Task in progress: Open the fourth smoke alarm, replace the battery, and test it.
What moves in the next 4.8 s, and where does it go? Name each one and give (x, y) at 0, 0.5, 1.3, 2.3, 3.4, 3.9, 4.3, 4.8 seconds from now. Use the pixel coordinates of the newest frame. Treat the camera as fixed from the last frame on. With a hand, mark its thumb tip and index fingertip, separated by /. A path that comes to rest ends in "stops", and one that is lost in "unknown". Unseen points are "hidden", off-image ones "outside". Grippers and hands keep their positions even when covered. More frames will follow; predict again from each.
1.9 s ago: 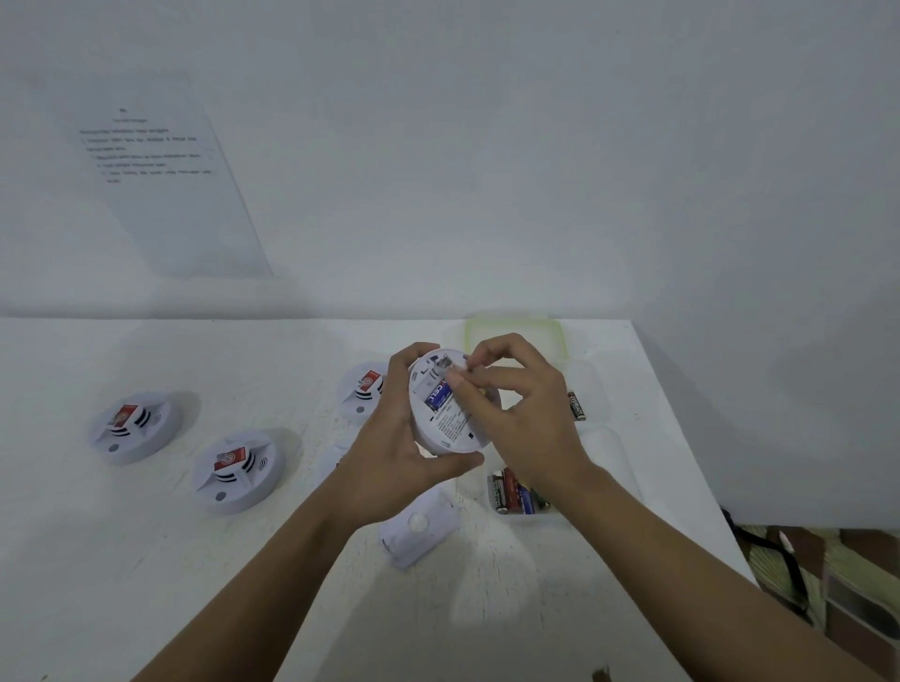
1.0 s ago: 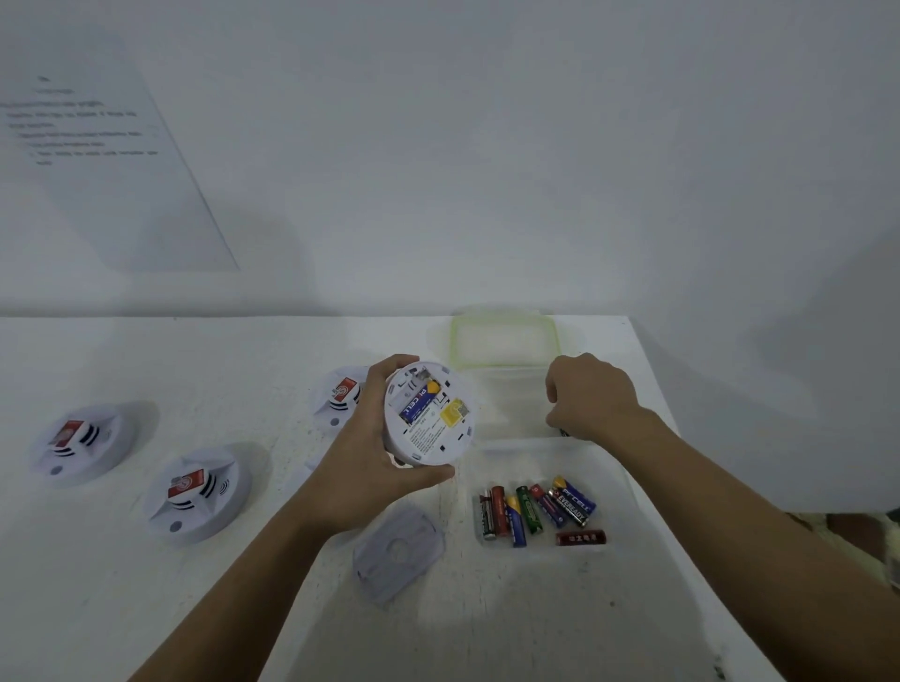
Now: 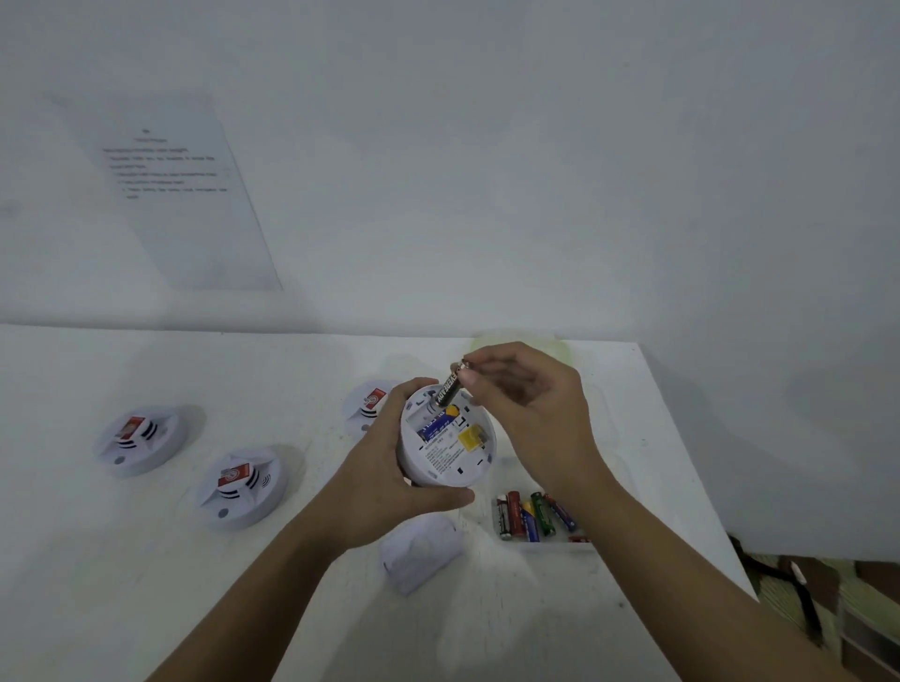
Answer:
white round smoke alarm: (446, 437) (415, 457) (411, 463) (306, 479) (332, 411) (348, 395) (349, 393) (356, 405)
white plastic back cover: (420, 551) (420, 551) (420, 551) (405, 554) (347, 399) (354, 393) (369, 387) (361, 402)
black AA battery: (450, 388) (427, 403) (387, 429) (280, 457) hidden hidden hidden hidden
left hand: (475, 494)/(446, 389) (448, 511)/(424, 408) (437, 525)/(424, 407) (325, 546)/(302, 429) (364, 463)/(325, 362) (383, 442)/(342, 342) (380, 442)/(339, 337) (377, 457)/(344, 356)
right hand: (467, 375)/(466, 365) (401, 444)/(392, 435) (380, 450)/(399, 435) (406, 587)/(386, 529) (325, 417)/(325, 381) (312, 411)/(336, 370) (343, 403)/(359, 360) (335, 423)/(342, 382)

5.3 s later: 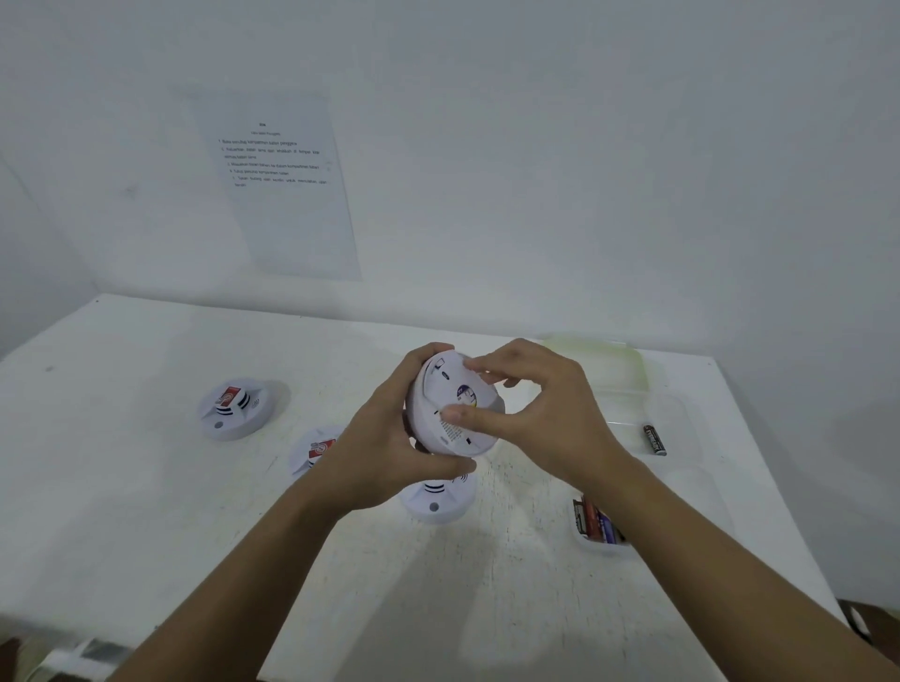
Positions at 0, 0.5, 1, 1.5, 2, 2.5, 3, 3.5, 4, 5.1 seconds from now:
white round smoke alarm: (451, 404) (449, 394) (453, 394) (457, 396) (445, 397) (395, 391) (340, 370) (357, 361) (358, 376) (352, 353)
white plastic back cover: (463, 399) (459, 389) (462, 389) (466, 393) (453, 394) (409, 391) hidden hidden hidden hidden
left hand: (469, 461)/(453, 356) (474, 448)/(452, 346) (478, 448)/(465, 347) (486, 449)/(463, 344) (481, 445)/(451, 340) (428, 447)/(398, 343) (359, 426)/(347, 323) (343, 387)/(347, 327) (328, 349)/(338, 324) (332, 371)/(331, 331)
right hand: (446, 414)/(462, 362) (441, 398)/(453, 346) (446, 395)/(462, 352) (444, 382)/(462, 354) (436, 374)/(456, 355) (397, 364)/(400, 354) (357, 341)/(349, 338) (392, 350)/(379, 333) (371, 395)/(386, 352) (357, 363)/(389, 340)

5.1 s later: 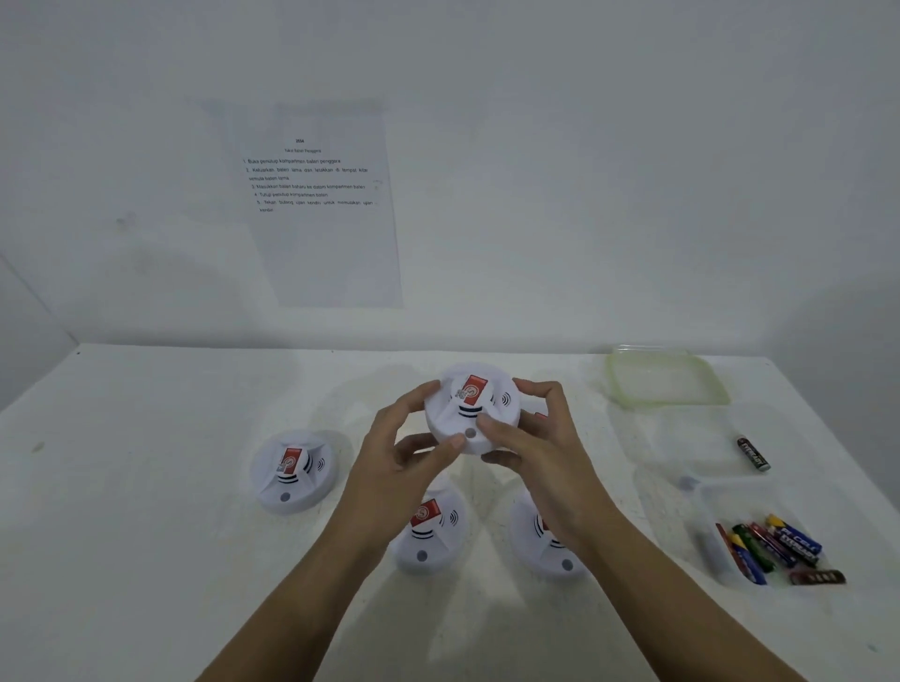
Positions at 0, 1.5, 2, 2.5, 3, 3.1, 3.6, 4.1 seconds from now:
white round smoke alarm: (472, 406) (436, 407) (435, 402) (431, 398) (433, 398) (434, 397) (437, 394) (442, 397)
left hand: (464, 433)/(443, 383) (442, 435)/(435, 372) (439, 432)/(432, 368) (436, 430)/(430, 364) (439, 429)/(431, 367) stops
right hand: (480, 418)/(504, 385) (461, 430)/(464, 378) (461, 427)/(464, 373) (454, 424)/(458, 370) (455, 423)/(458, 372) (457, 421)/(460, 370) stops

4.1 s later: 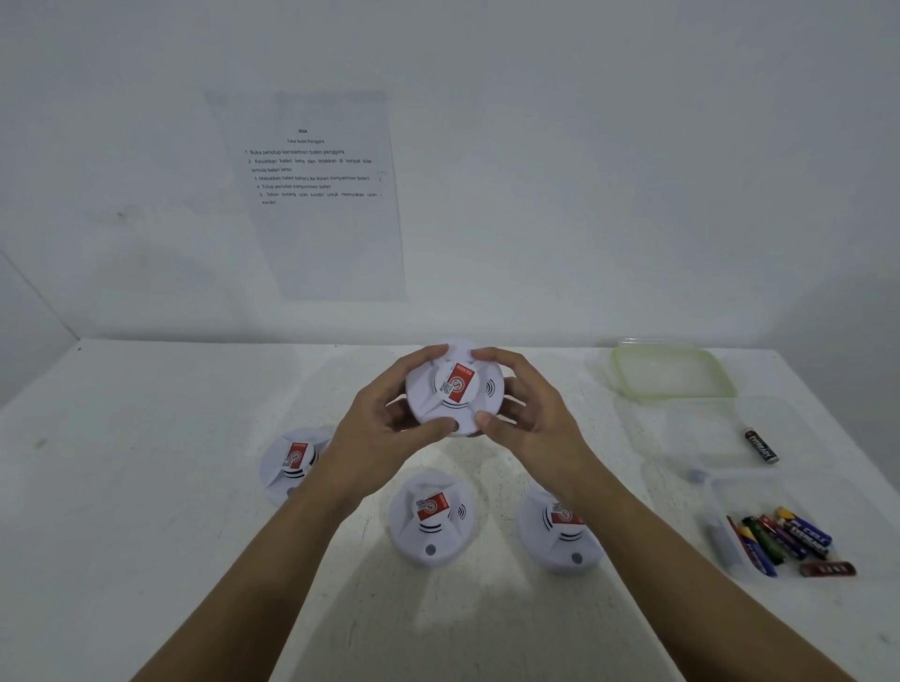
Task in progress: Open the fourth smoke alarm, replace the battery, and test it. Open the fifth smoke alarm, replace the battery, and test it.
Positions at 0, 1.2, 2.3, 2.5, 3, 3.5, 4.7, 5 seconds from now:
white round smoke alarm: (454, 388) (444, 403) (439, 428) stops
white round smoke alarm: (294, 464) (294, 464) (294, 464) (294, 464) (300, 463) (360, 407) (757, 473) (762, 484)
left hand: (453, 421)/(444, 356) (443, 426)/(432, 371) (442, 448)/(429, 406) (400, 424)/(394, 399) (324, 478)/(301, 454) (369, 434)/(356, 373) (782, 544)/(712, 416) (774, 553)/(730, 422)
right hand: (473, 416)/(474, 361) (459, 422)/(458, 376) (449, 435)/(449, 413) (442, 417)/(442, 388) (341, 455)/(342, 440) (405, 385)/(390, 375) (765, 466)/(769, 425) (775, 518)/(741, 450)

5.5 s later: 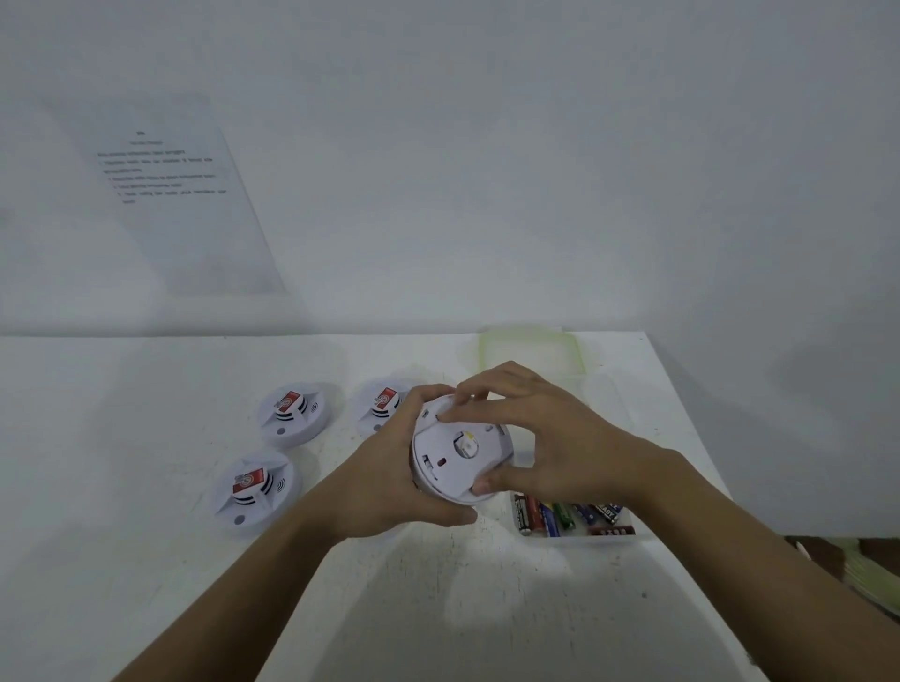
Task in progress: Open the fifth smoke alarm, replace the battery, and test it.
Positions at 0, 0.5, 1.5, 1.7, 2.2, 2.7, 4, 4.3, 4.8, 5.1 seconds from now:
white round smoke alarm: (461, 449) (467, 437) (456, 472) (449, 463) (441, 451) (443, 456) (455, 434) (442, 425) (440, 429) (443, 433)
white plastic back cover: (465, 446) (471, 434) (465, 469) (459, 460) (452, 446) (454, 454) (460, 433) (447, 423) (448, 425) (454, 429)
left hand: (475, 514)/(468, 397) (481, 501)/(472, 389) (455, 532)/(478, 429) (454, 522)/(466, 408) (457, 506)/(462, 391) (449, 513)/(475, 402) (463, 504)/(450, 385) (476, 486)/(430, 380) (464, 484)/(441, 381) (465, 487)/(450, 384)
right hand: (472, 482)/(441, 411) (460, 469)/(444, 397) (460, 508)/(437, 440) (450, 503)/(424, 421) (441, 488)/(423, 403) (462, 492)/(428, 422) (483, 390)/(473, 384) (443, 409)/(451, 384) (416, 443)/(437, 386) (427, 452)/(437, 391)

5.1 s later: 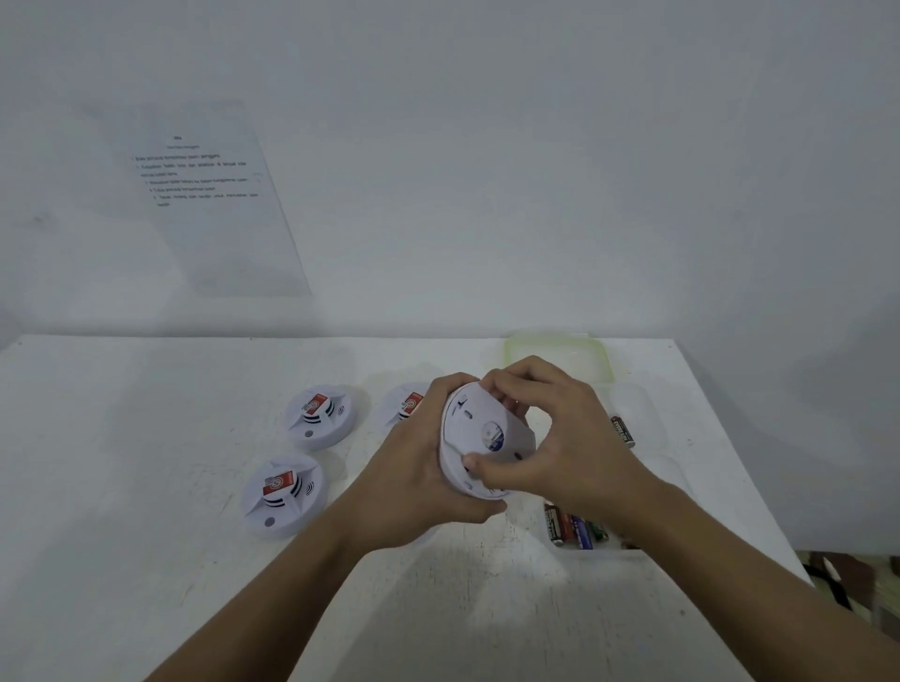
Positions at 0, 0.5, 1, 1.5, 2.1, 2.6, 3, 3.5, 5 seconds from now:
white round smoke alarm: (482, 440) (414, 460) (386, 491) (398, 498) (499, 425) (559, 432) (574, 426) (562, 432) (537, 442)
white plastic back cover: (491, 436) (498, 448) (469, 512) (490, 556) stops
red AA battery: hidden (433, 482) (406, 511) (419, 518) (530, 445) (578, 455) (585, 451) (584, 448) hidden
left hand: (503, 496)/(487, 390) (446, 520)/(418, 414) (417, 556)/(387, 441) (429, 561)/(400, 444) (541, 503)/(487, 374) (585, 499)/(555, 387) (592, 487)/(572, 383) (584, 492)/(555, 391) (568, 513)/(531, 403)
right hand: (466, 459)/(475, 397) (505, 430)/(481, 437) (479, 495)/(467, 466) (473, 499)/(470, 490) (540, 447)/(547, 426) (569, 477)/(575, 440) (577, 454)/(600, 438) (579, 441)/(599, 440) (552, 451)/(563, 430)

